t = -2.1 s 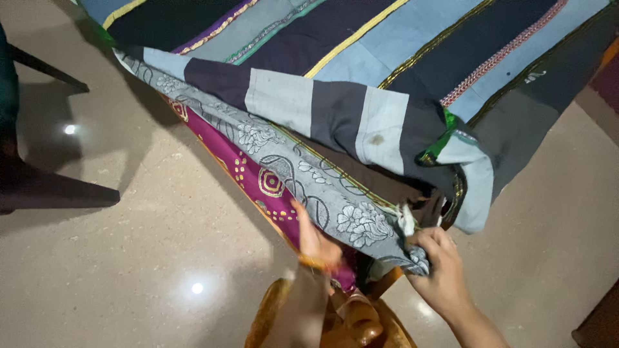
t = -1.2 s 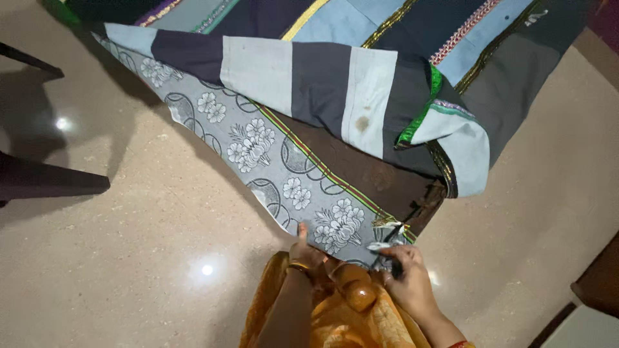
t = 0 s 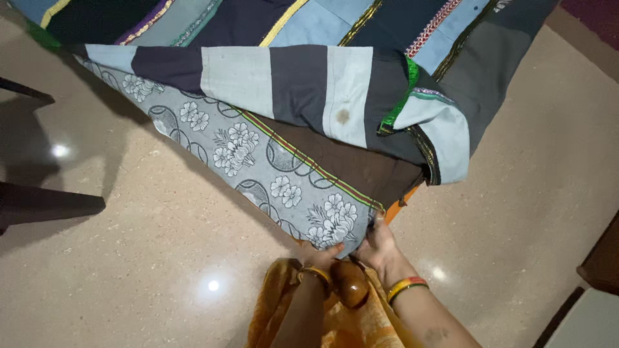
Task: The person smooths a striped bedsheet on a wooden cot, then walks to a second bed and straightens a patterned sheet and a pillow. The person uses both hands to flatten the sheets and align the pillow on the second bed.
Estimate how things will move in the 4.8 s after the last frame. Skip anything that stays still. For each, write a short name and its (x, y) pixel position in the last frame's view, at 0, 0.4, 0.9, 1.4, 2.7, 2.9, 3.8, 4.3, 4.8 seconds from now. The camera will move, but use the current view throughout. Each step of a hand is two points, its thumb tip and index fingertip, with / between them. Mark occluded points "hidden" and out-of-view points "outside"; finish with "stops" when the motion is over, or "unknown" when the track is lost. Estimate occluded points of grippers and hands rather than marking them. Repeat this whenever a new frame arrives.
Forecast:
striped patchwork bedsheet with green border: (324, 58) (324, 58) (324, 58) outside (319, 37) (334, 60) (341, 57) outside (322, 50)
grey floral sheet with brown panel: (271, 164) (269, 165) (256, 155) (256, 155) (256, 155) hidden hidden hidden hidden
left hand: (345, 249)/(331, 240) (318, 249)/(297, 235) (339, 186)/(325, 164) (379, 153)/(364, 134) (305, 263)/(287, 242) (300, 273)/(285, 253) (303, 221)/(319, 224) (339, 180)/(335, 177) (331, 248)/(270, 233)
right hand: (376, 214)/(351, 217) (364, 218)/(364, 213) (373, 156)/(394, 135) (388, 122)/(398, 123) (432, 296)/(425, 279) (418, 311)/(413, 299) (404, 278)/(385, 265) (337, 218)/(332, 202) (342, 225)/(339, 223)

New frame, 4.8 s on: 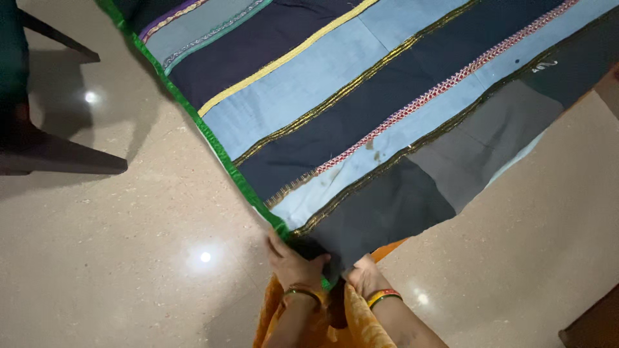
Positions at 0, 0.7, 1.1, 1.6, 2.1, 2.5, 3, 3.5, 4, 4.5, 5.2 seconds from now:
striped patchwork bedsheet with green border: (358, 106) (357, 102) outside outside outside outside outside outside outside outside outside
left hand: (326, 260)/(276, 234) (325, 270)/(329, 240) (355, 296)/(347, 236) outside/(311, 264) (95, 346)/outside outside outside outside outside outside outside
right hand: (341, 238)/(339, 235) (355, 266)/(350, 238) (376, 251)/(393, 212) (404, 272)/(440, 211) (178, 272)/(155, 186) outside outside outside outside outside outside

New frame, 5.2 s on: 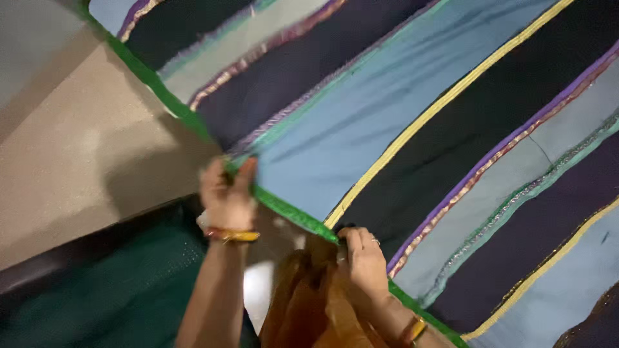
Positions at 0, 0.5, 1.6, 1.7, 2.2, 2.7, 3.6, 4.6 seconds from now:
striped patchwork bedsheet with green border: (406, 145) (409, 125) (465, 44) (465, 44) (465, 44) (465, 44) (465, 44) outside
left hand: (248, 176)/(241, 184) (244, 187)/(222, 185) (499, 139)/outside (479, 83)/outside unknown
right hand: (343, 254)/(341, 237) (322, 257)/(319, 226) (583, 187)/outside (554, 158)/outside outside outside outside (139, 4)/(158, 2)

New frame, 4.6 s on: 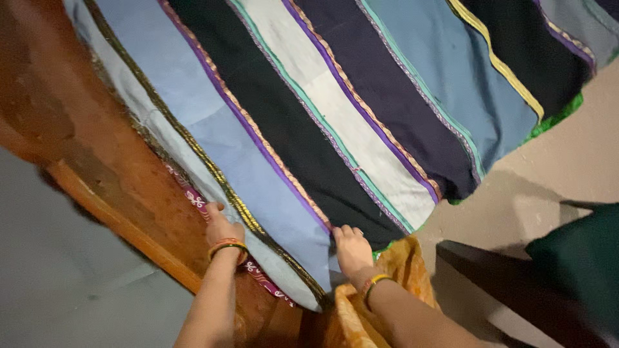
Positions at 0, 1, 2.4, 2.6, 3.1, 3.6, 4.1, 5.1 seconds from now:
striped patchwork bedsheet with green border: (339, 116) (334, 128) (366, 4) (366, 4) (366, 4) (366, 4) outside outside
left hand: (237, 218)/(217, 203) (226, 242)/(210, 213) (600, 324)/(573, 200) (577, 266)/(534, 155) (426, 110)/(373, 47) (291, 76)/(263, 59) (227, 25)/(221, 28) outside
right hand: (339, 246)/(335, 231) (299, 295)/(298, 282) outside outside (458, 126)/(461, 35) (329, 73)/(323, 49) (288, 64)/(289, 32) outside

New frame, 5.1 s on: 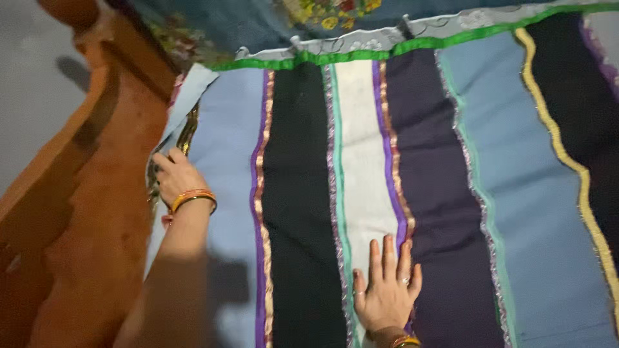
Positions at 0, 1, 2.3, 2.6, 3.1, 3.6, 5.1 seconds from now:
striped patchwork bedsheet with green border: (397, 189) (392, 194) (366, 176) (363, 171) (382, 173) (468, 183) (560, 247)
left hand: (184, 164)/(177, 156) (329, 148)/(303, 125) (305, 133)/(291, 112) (248, 115)/(222, 96) (362, 158)/(348, 136) (361, 155)/(347, 133) (569, 218)/(558, 189)
right hand: (358, 272)/(377, 242) (369, 183)/(384, 157) (364, 135)/(378, 108) (363, 138)/(379, 110) (367, 132)/(380, 108) (561, 184)/(607, 177) (571, 253)/(601, 239)

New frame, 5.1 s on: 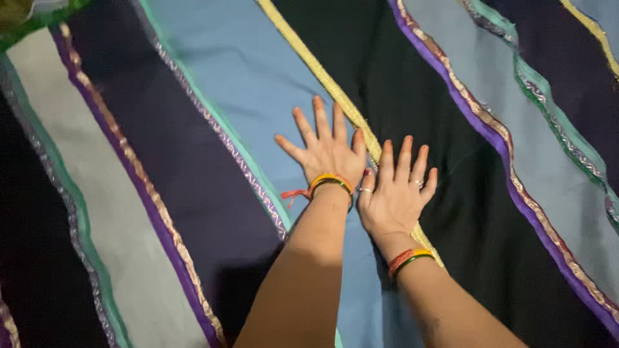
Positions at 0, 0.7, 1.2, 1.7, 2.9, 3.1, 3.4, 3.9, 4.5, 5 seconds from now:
striped patchwork bedsheet with green border: (314, 169) (357, 158) (379, 203) (366, 317) hidden hidden hidden hidden hidden hidden
left hand: (352, 130)/(330, 100) (353, 128)/(332, 98) (353, 130)/(334, 99) (384, 208)/(350, 173) outside unknown
right hand: (367, 169)/(388, 139) (566, 204)/outside (406, 242)/(443, 213) (397, 256)/(441, 224) outside unknown

